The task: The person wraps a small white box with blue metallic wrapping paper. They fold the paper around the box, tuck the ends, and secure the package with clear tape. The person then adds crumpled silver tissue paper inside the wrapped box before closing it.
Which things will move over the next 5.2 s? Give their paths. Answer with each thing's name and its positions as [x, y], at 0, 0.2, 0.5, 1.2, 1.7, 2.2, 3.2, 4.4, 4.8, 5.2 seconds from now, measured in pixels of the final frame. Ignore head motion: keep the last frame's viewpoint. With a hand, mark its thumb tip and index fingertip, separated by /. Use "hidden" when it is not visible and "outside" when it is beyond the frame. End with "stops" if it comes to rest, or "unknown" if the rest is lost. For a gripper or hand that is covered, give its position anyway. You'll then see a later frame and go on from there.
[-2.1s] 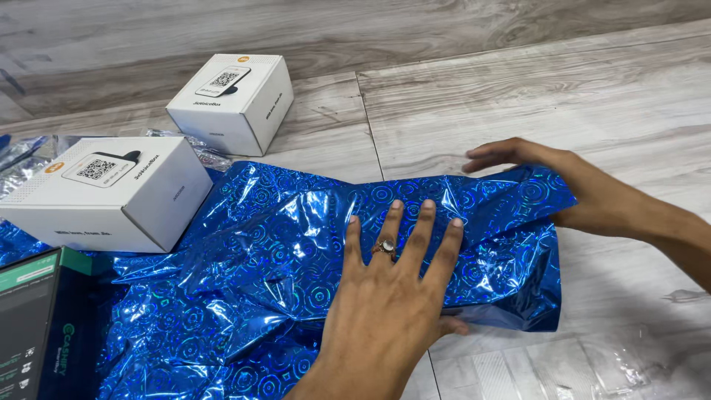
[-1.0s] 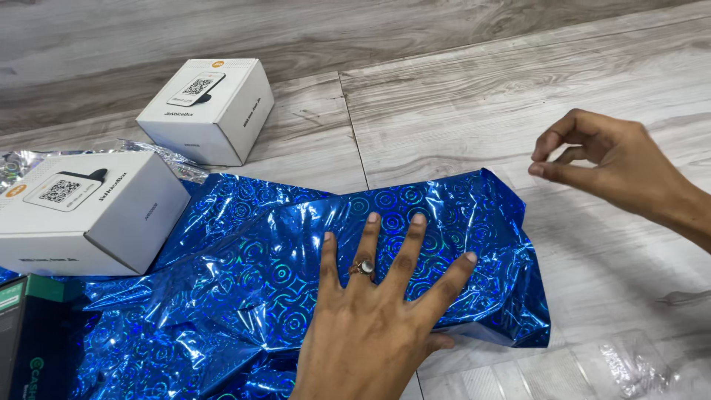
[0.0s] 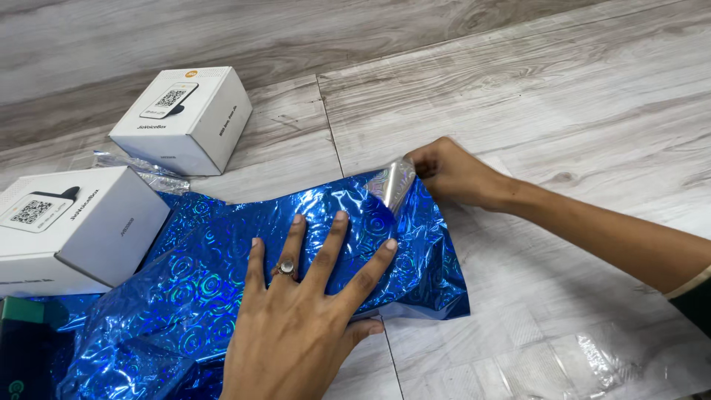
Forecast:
box wrapped in blue metallic paper: [317, 250] [319, 246] [343, 233] [385, 229] [382, 230] [362, 254] [345, 250] [355, 248] stops
piece of clear tape: [413, 167] [480, 176] [506, 180] stops
piece of clear tape: hidden hidden hidden [618, 353] [655, 350] [518, 221] [425, 207] [431, 207] hidden hidden
left hand: [383, 332]/[392, 246] [383, 326]/[395, 245] [408, 304]/[417, 229] [445, 299]/[464, 228] [449, 300]/[466, 229] [451, 308]/[423, 201] [455, 290]/[386, 217] [450, 310]/[397, 197] [451, 305]/[393, 193] [447, 299]/[377, 193]
right hand: [401, 194]/[392, 191] [461, 166]/[464, 163] [642, 275]/[622, 262] [608, 338]/[622, 338] [647, 316]/[659, 314] [549, 211]/[529, 187] [453, 242]/[426, 153] [467, 255]/[445, 170] [467, 274]/[439, 189] [470, 307]/[470, 217]

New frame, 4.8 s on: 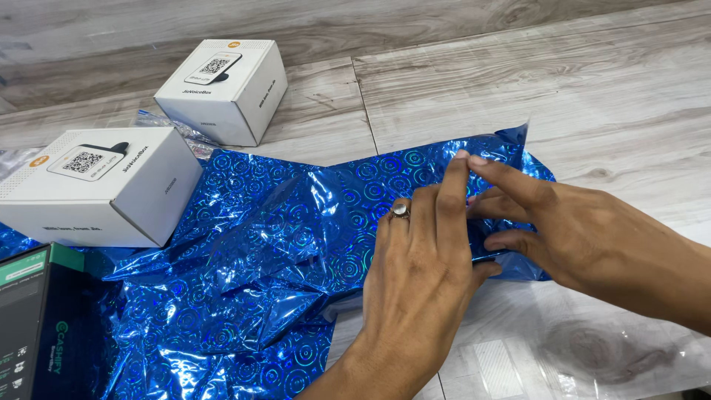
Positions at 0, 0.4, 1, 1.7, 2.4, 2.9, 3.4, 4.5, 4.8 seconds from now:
box wrapped in blue metallic paper: [402, 217] [405, 213] [407, 215] [385, 225] [378, 204] [382, 201] [383, 195] [382, 197] [392, 194]
left hand: [495, 273]/[455, 156] [490, 268]/[441, 155] [482, 264]/[452, 162] [356, 319]/[324, 230] [312, 272]/[320, 243] [357, 300]/[382, 282] [400, 344]/[417, 316] [393, 347]/[421, 321] [368, 220]/[369, 181]
right hand: [508, 247]/[492, 161] [509, 279]/[523, 187] [497, 277]/[518, 224] [434, 306]/[428, 214] [458, 254]/[407, 231] [464, 303]/[451, 286] [508, 361]/[497, 356] [415, 291]/[386, 232] [421, 290]/[395, 229]

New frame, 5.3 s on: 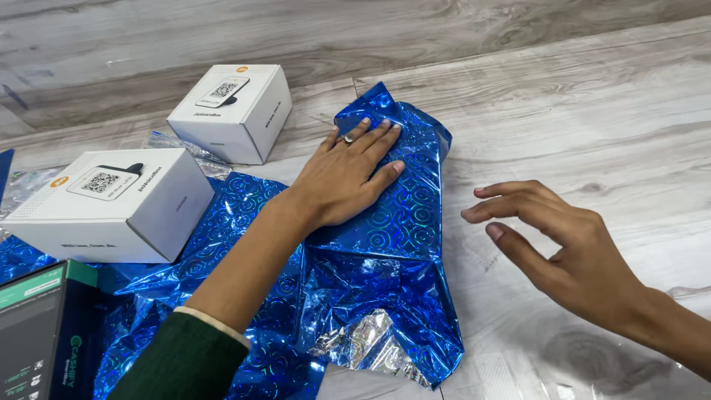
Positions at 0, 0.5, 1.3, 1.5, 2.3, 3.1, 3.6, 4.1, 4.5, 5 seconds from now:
box wrapped in blue metallic paper: [389, 211] [389, 193] [407, 185] [406, 184] [404, 179] [405, 177] [400, 182] [397, 186] [382, 182] [381, 177]
piece of clear tape: hidden hidden hidden hidden [640, 272] [639, 278] [656, 278] [459, 191] [440, 184] [430, 190]
left hand: [400, 168]/[393, 128] [388, 245]/[380, 227] [422, 240]/[430, 228] [417, 243]/[429, 230] [422, 241]/[428, 232] [419, 243]/[425, 232] [419, 245]/[427, 228] [422, 254]/[439, 227] [442, 249]/[436, 215] [447, 261]/[435, 221]
right hand: [494, 238]/[479, 221] [706, 307]/[684, 295] [648, 290]/[646, 282] [654, 284]/[646, 272] [651, 284]/[650, 274] [666, 277]/[657, 284] [666, 274]/[656, 279] [451, 199]/[449, 209] [445, 189]/[455, 201] [444, 193]/[439, 144]

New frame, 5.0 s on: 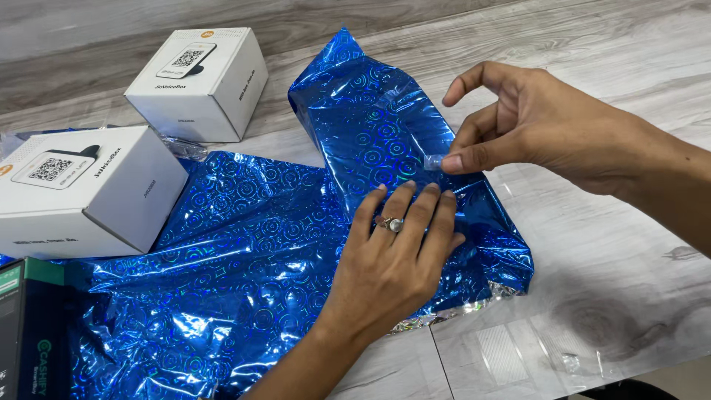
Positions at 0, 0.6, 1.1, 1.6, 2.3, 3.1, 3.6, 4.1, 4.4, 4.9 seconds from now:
box wrapped in blue metallic paper: [383, 150] [385, 154] [380, 153] [387, 158] [396, 166] [400, 165] [450, 183] [431, 237] [437, 244] [448, 249]
piece of clear tape: [435, 162] [437, 174] [436, 185] [445, 181] [447, 180] [454, 182] hidden hidden hidden hidden
left hand: [459, 237]/[444, 195] [458, 236]/[433, 226] [449, 238]/[427, 230] [443, 250]/[427, 233] [445, 356]/[473, 313] [398, 301]/[409, 275] [353, 209]/[353, 174] [308, 106]/[309, 85] [282, 168]/[233, 133] [304, 181]/[271, 129]
right hand: [453, 164]/[444, 111] [448, 175]/[436, 136] [435, 190]/[440, 141] [455, 163]/[467, 124] [507, 218]/[474, 214] [506, 269]/[471, 256] [550, 172]/[549, 153] [545, 142]/outside [468, 272]/[519, 92] outside/[535, 30]

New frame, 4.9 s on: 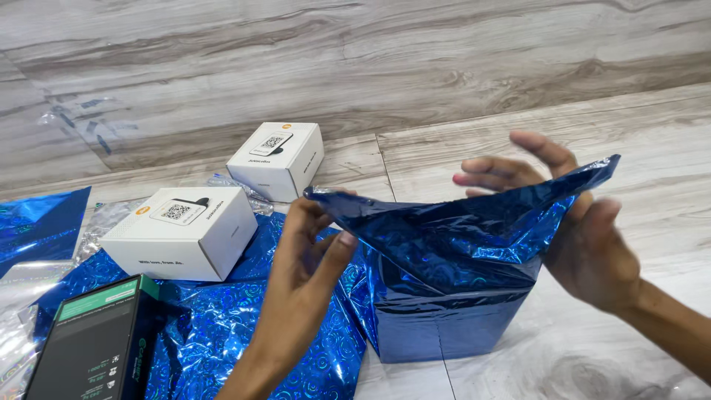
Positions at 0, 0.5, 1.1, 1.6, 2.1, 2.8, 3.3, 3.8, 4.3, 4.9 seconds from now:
box wrapped in blue metallic paper: [444, 278] [453, 284] [452, 257] [446, 251] [452, 267] [443, 274] [450, 266] [459, 253] [463, 259] [453, 262]
left hand: [350, 225]/[329, 189] [403, 273]/[446, 167] outside [402, 264]/[413, 221] [395, 315]/[411, 255] [392, 322]/[369, 260] [416, 291]/[349, 207] [364, 257]/[313, 174] [482, 181]/[422, 161] [406, 261]/[335, 182]
right hand: [611, 207]/[512, 141] [511, 239]/[472, 200] [581, 15]/[558, 12] [547, 245]/[538, 203] [537, 298]/[496, 258] [520, 307]/[485, 273] [466, 258]/[442, 201] [573, 128]/[584, 101] [553, 138]/[560, 134] [496, 289]/[524, 193]

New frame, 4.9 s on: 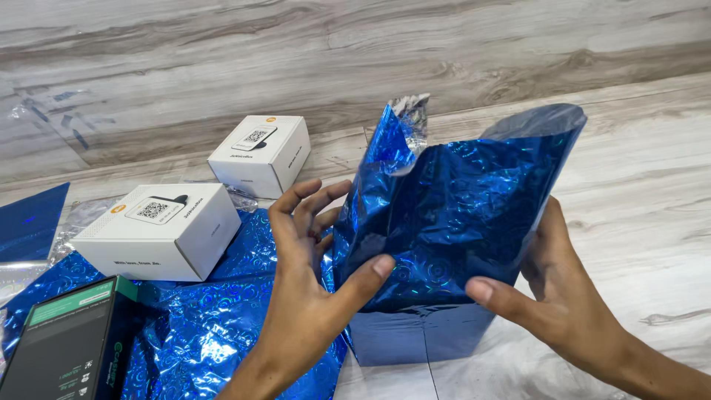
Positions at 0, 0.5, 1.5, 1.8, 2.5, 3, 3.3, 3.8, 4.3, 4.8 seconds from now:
box wrapped in blue metallic paper: [433, 261] [427, 258] [415, 250] [413, 245] [419, 249] [422, 246] [423, 237] [426, 237] [426, 232] [430, 231]
left hand: [385, 260]/[312, 177] [349, 190]/[344, 144] [376, 208]/[324, 159] [342, 182]/[283, 138] [361, 227]/[441, 178] [317, 184]/[289, 119] [392, 238]/[314, 178] [301, 176]/[264, 136] [473, 295]/[424, 204] [460, 268]/[436, 224]
right hand: [479, 286]/[509, 186] [469, 238]/[574, 145] [412, 321]/[401, 275] [414, 317]/[403, 269] [414, 319]/[406, 272] [402, 325]/[403, 265] [382, 330]/[387, 250] [386, 333]/[388, 250] [477, 259]/[531, 215] [485, 225]/[483, 192]

